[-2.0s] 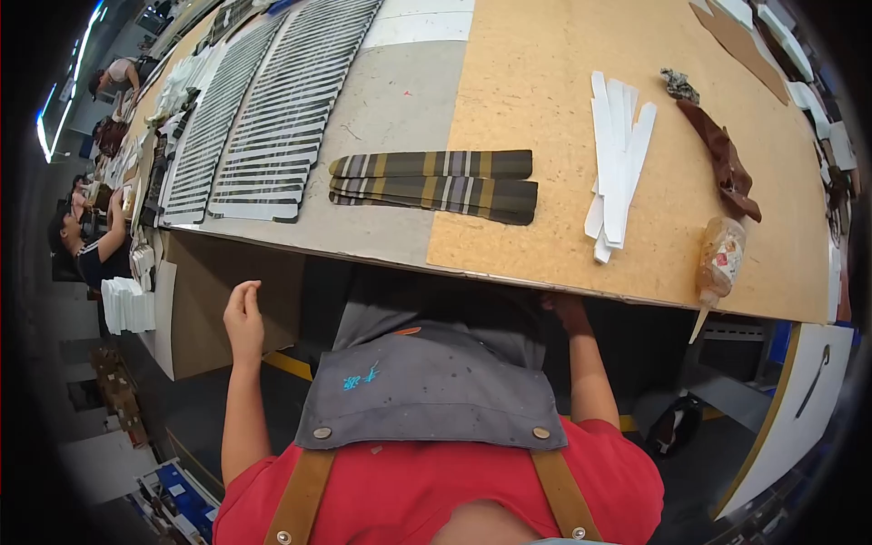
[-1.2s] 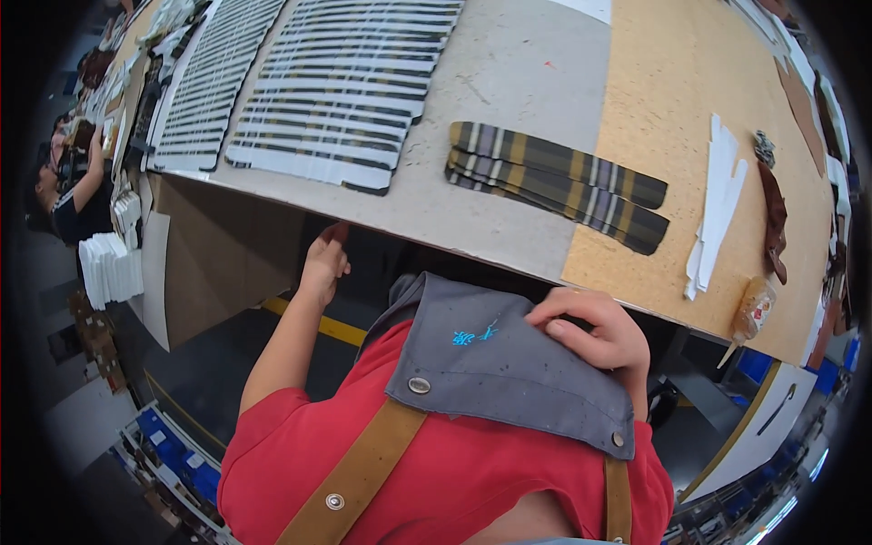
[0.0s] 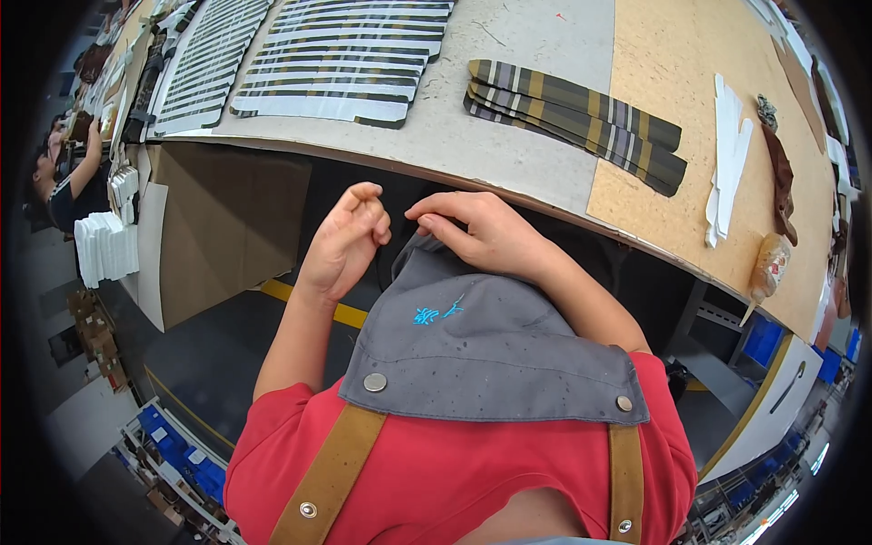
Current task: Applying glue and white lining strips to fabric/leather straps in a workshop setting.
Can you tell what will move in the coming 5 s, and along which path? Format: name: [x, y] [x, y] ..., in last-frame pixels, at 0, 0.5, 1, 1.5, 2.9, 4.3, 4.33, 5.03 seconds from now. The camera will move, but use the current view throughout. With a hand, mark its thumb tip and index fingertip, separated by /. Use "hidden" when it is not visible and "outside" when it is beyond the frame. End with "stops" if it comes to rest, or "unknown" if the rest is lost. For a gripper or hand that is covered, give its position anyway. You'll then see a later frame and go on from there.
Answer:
left hand: [374, 215]/[377, 196] [448, 194]/[446, 176] [588, 169]/[600, 153] [617, 139]/[610, 150] [626, 164]/[637, 157] [620, 150]/[639, 138] [620, 152]/[640, 139] [662, 205]/[679, 189]
right hand: [427, 224]/[415, 218] [500, 204]/[492, 181] [615, 177]/[619, 174] [652, 245]/[649, 259] [649, 167]/[657, 162] [647, 160]/[649, 164] [648, 157]/[651, 161] [670, 204]/[682, 208]

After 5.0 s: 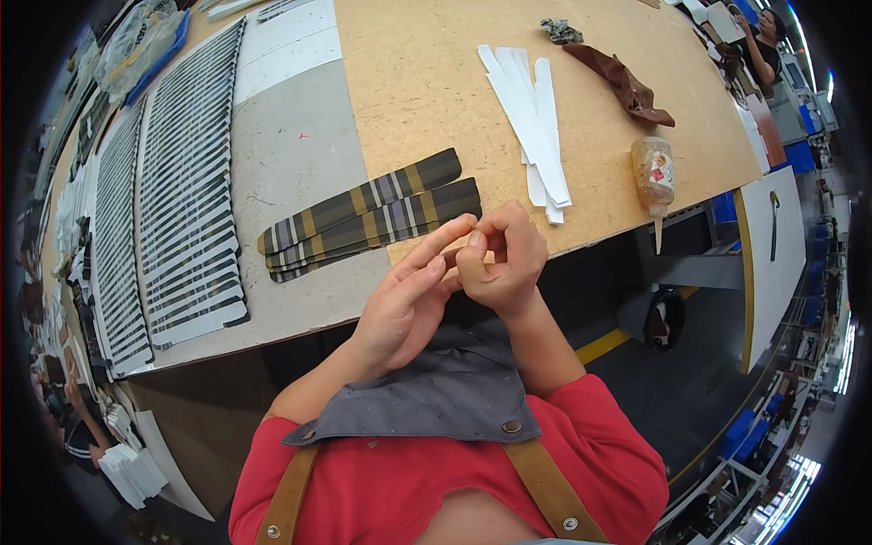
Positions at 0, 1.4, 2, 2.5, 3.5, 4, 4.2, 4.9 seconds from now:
left hand: [442, 259]/[466, 218] [538, 238]/[527, 247] [583, 298]/[587, 294] [554, 273]/[535, 294] [556, 310]/[577, 311] [541, 317]/[544, 307] [514, 371]/[539, 350] [374, 300]/[386, 263]
right hand: [471, 234]/[481, 232] [587, 263]/[582, 284] [548, 323]/[550, 299] [629, 271]/[612, 308] [599, 264]/[587, 290] [570, 318]/[553, 307] [506, 338]/[496, 320] [454, 179]/[451, 149]

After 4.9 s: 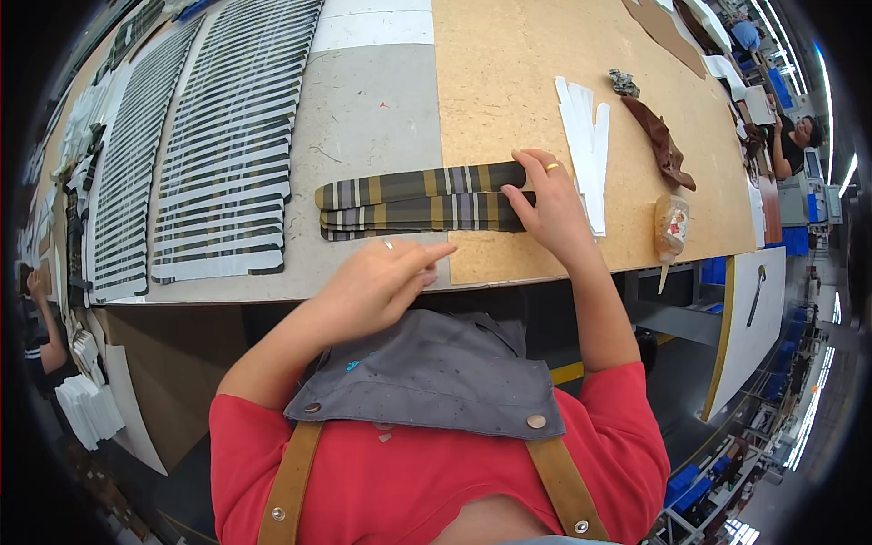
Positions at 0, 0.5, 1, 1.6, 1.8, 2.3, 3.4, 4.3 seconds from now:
olive plaid fabric strap: [422, 184] [436, 187] [435, 172] [430, 180] [424, 176] [441, 138] [426, 86] [426, 86]
olive plaid fabric strap: hidden hidden hidden hidden hidden [419, 156] [426, 159] [427, 111]
left hand: [424, 280]/[445, 248] [399, 185]/[405, 174] [404, 188]/[409, 164] [395, 182]/[401, 170] [387, 171]/[390, 164] [400, 121]/[414, 118] [393, 176]/[398, 158] [334, 120]/[336, 105]
right hand: [513, 188]/[517, 161] [505, 166]/[504, 163] [514, 149]/[512, 141] [386, 115]/[391, 112] [425, 106]/[434, 107] [529, 153]/[528, 134] [481, 161]/[478, 146] [506, 121]/[513, 101]

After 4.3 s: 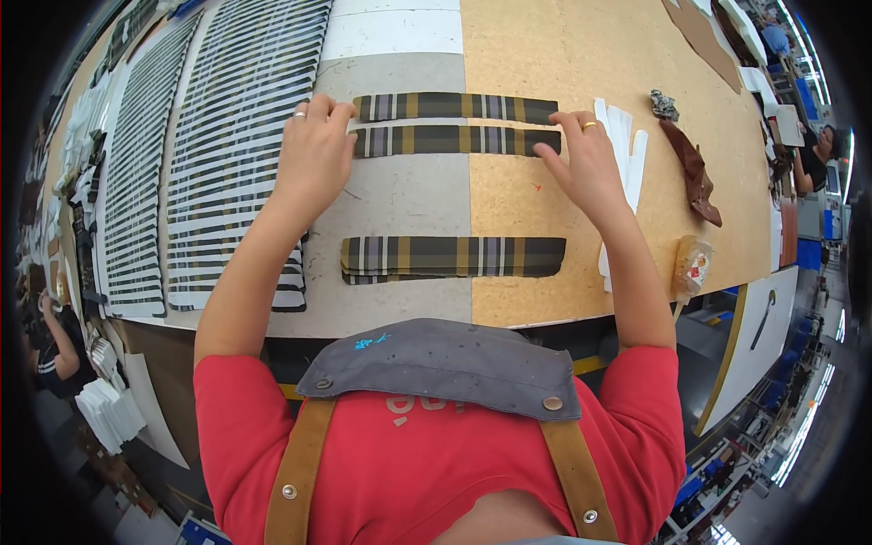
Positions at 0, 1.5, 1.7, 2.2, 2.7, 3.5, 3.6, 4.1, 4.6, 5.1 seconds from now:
olive plaid fabric strap: hidden [452, 269] [451, 277] [454, 282] [459, 216] stops
glue squeeze bottle: [692, 268] [692, 268] [692, 268] [692, 268] [692, 268] [687, 263] [687, 264] [707, 201] [525, 44] [458, 37]
left hand: [351, 140]/[353, 123] [413, 281]/[424, 257] [417, 294]/[422, 273] [419, 286]/[417, 275] [388, 219]/[386, 205] [361, 168]/[366, 140] [373, 149]/[379, 120] [369, 155]/[377, 123] [367, 159]/[373, 130] [371, 157]/[370, 134]
right hand: [540, 147]/[549, 124] [477, 274]/[480, 255] [477, 292]/[481, 274] [476, 297]/[480, 274] [526, 222]/[527, 209] [695, 226]/[715, 228] [691, 238]/[707, 243] [737, 205]/[696, 173] [534, 38]/[528, 44] [454, 50]/[475, 27]

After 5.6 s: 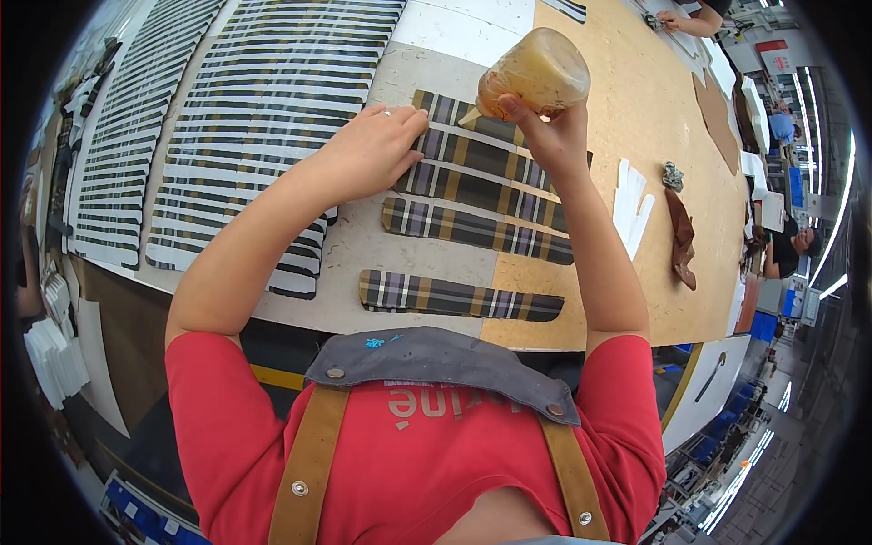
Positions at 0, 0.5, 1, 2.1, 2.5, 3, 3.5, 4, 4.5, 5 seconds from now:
glue squeeze bottle: [533, 78] [569, 103] [608, 132] [589, 123] [554, 78] [486, 56] [582, 102] [642, 145] [670, 155] [494, 87]
left hand: [412, 155]/[416, 130] [410, 153]/[415, 128] [407, 152]/[412, 133] [411, 153]/[417, 126] [418, 156]/[420, 130] [421, 159]/[421, 133] [418, 153]/[420, 129] [417, 148]/[421, 120] [423, 144]/[424, 120] [413, 197]/[415, 166]
right hand: [495, 104]/[529, 65] [528, 124]/[563, 86] [570, 145]/[611, 117] [544, 138]/[585, 102] [527, 88]/[548, 60] [445, 92]/[494, 36] [540, 118]/[587, 85] [605, 148]/[646, 133] [666, 149]/[667, 134] [459, 106]/[499, 61]

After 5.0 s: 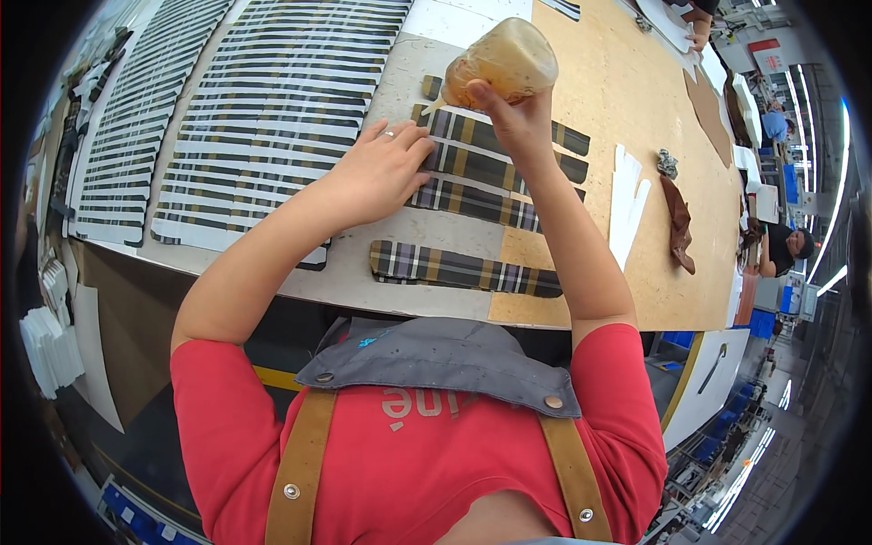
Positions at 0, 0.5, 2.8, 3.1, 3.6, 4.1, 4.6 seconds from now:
glue squeeze bottle: [501, 65] [512, 80] [584, 127] [605, 139] [620, 141] [500, 96] [510, 108]
left hand: [421, 176]/[423, 147] [420, 174]/[426, 144] [418, 165]/[420, 143] [420, 162]/[423, 141] [423, 164]/[427, 143] [420, 213]/[426, 182] [423, 208]/[429, 178]
right hand: [468, 86]/[502, 49] [466, 114]/[523, 57] [549, 146]/[590, 111] [570, 154]/[609, 127] [627, 144]/[617, 129] [468, 120]/[509, 75] [467, 150]/[531, 80]

